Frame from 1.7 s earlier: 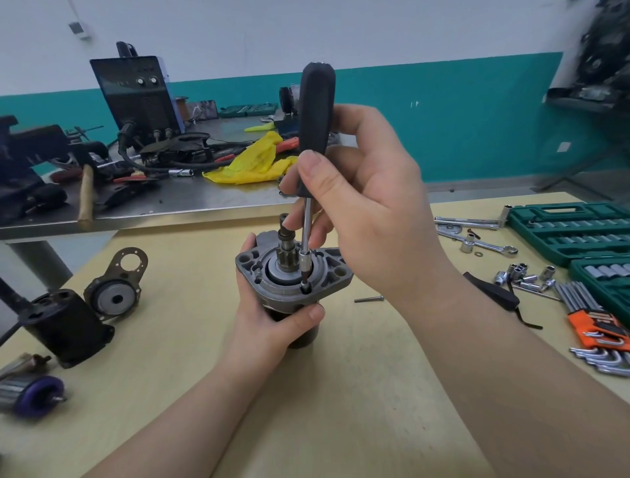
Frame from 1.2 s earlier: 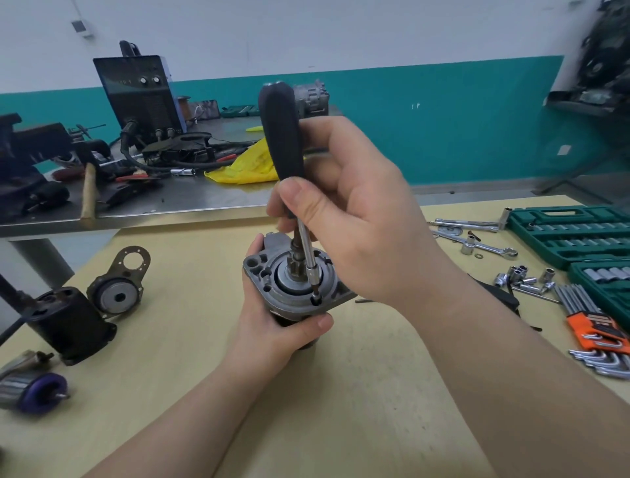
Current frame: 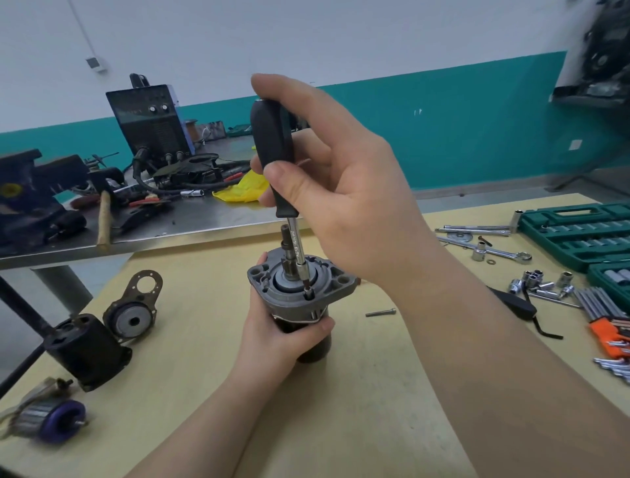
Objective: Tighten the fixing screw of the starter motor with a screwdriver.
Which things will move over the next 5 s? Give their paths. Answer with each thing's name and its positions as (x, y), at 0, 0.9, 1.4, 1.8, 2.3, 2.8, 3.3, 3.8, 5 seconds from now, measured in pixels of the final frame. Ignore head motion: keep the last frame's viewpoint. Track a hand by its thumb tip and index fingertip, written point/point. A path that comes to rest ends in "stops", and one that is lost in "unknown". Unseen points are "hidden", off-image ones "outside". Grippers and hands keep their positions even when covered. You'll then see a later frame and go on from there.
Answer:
black-handled screwdriver: (283, 192) (284, 190) (286, 194) (294, 183) (291, 200) (292, 202) (297, 199) (292, 201) (293, 204)
left hand: (329, 322)/(276, 255) (330, 324)/(283, 265) (334, 329)/(281, 261) (338, 326)/(278, 257) (337, 335)/(280, 256) stops
right hand: (280, 169)/(263, 97) (282, 166)/(271, 94) (285, 158)/(269, 95) (261, 175)/(274, 84) (281, 147)/(271, 102) (283, 149)/(275, 106) (281, 141)/(277, 100) (275, 144)/(273, 99) (273, 138)/(267, 100)

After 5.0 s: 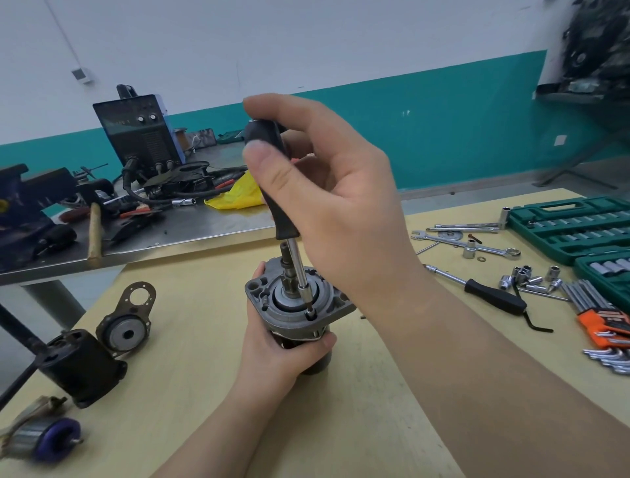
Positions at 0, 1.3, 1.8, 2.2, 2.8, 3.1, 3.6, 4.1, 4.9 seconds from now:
black-handled screwdriver: (281, 213) (277, 214) (282, 210) (290, 202) (292, 208) (294, 205) (287, 206) stops
left hand: (331, 339)/(276, 270) (330, 337)/(278, 266) (334, 332)/(270, 264) (329, 331)/(268, 264) (327, 328)/(268, 265) (329, 330)/(268, 264) (330, 328)/(272, 264) (330, 330)/(270, 263) (327, 330)/(265, 264)
right hand: (258, 150)/(250, 113) (258, 161)/(247, 114) (262, 155)/(255, 113) (290, 144)/(269, 110) (267, 165)/(269, 112) (290, 148)/(267, 109) (287, 144)/(263, 116) (287, 143)/(271, 117) (281, 145)/(266, 116)

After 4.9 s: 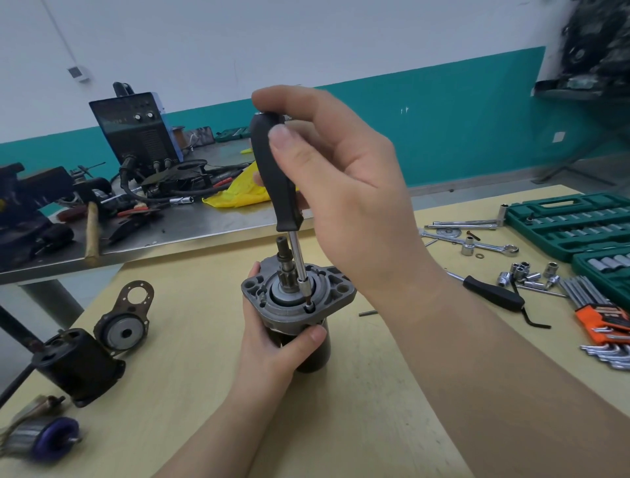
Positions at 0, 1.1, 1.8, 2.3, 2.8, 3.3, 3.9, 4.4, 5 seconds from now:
right hand: (277, 141)/(261, 111) (249, 162)/(256, 111) (281, 142)/(263, 110) (270, 155)/(261, 113) (280, 150)/(268, 114) (284, 140)/(272, 113) (275, 142)/(270, 114) (277, 139)/(273, 113) (283, 139)/(267, 116)

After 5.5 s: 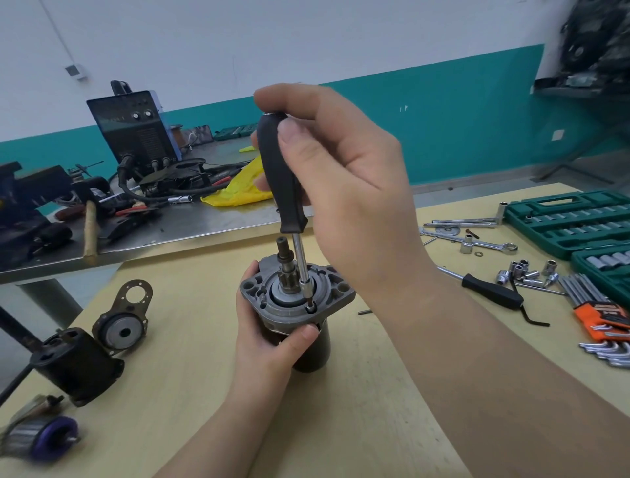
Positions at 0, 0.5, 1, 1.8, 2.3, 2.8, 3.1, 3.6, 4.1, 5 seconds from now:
left hand: (320, 324)/(264, 260) (319, 326)/(266, 261) (320, 319)/(265, 260) (316, 327)/(265, 262) (317, 324)/(264, 261) (323, 323)/(266, 261) (324, 323)/(264, 260) (330, 334)/(265, 259) (332, 343)/(265, 263) (331, 339)/(264, 261)
right hand: (288, 133)/(264, 111) (280, 135)/(264, 112) (269, 141)/(268, 111) (275, 139)/(262, 112) (269, 141)/(266, 111) (265, 143)/(263, 110) (284, 135)/(265, 116) stops

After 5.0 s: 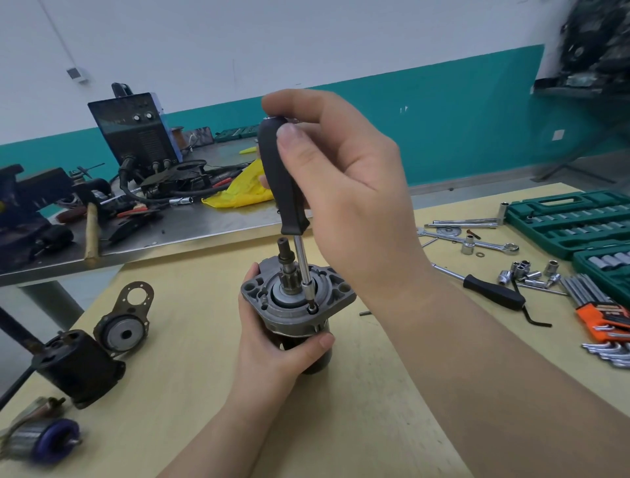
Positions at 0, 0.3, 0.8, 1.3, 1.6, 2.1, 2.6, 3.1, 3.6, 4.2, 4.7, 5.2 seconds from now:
right hand: (284, 136)/(269, 116) (278, 134)/(268, 114) (285, 134)/(265, 115) (292, 128)/(272, 115) (267, 140)/(269, 112) (381, 116)/(368, 110) (341, 292)/(332, 283) (357, 284)/(354, 287) (378, 280)/(353, 277) (323, 129)/(300, 101) (264, 185)/(253, 120) (281, 152)/(270, 117)

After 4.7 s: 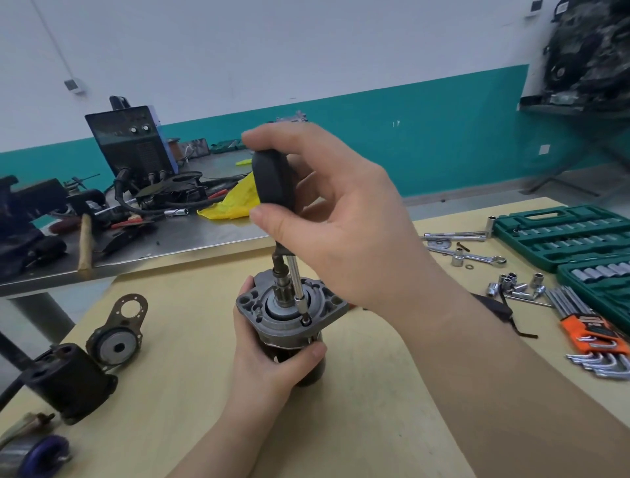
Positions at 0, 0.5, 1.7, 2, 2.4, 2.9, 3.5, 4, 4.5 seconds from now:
black-handled screwdriver: (282, 222) (292, 230) (288, 229) (287, 231) (290, 230) stops
right hand: (261, 206)/(251, 146) (276, 175)/(266, 143) (268, 180)/(264, 141) (270, 183)/(267, 143) (272, 179)/(268, 139) (269, 186)/(267, 139) (285, 175)/(270, 144) (290, 175)/(271, 143) (277, 180)/(269, 141)

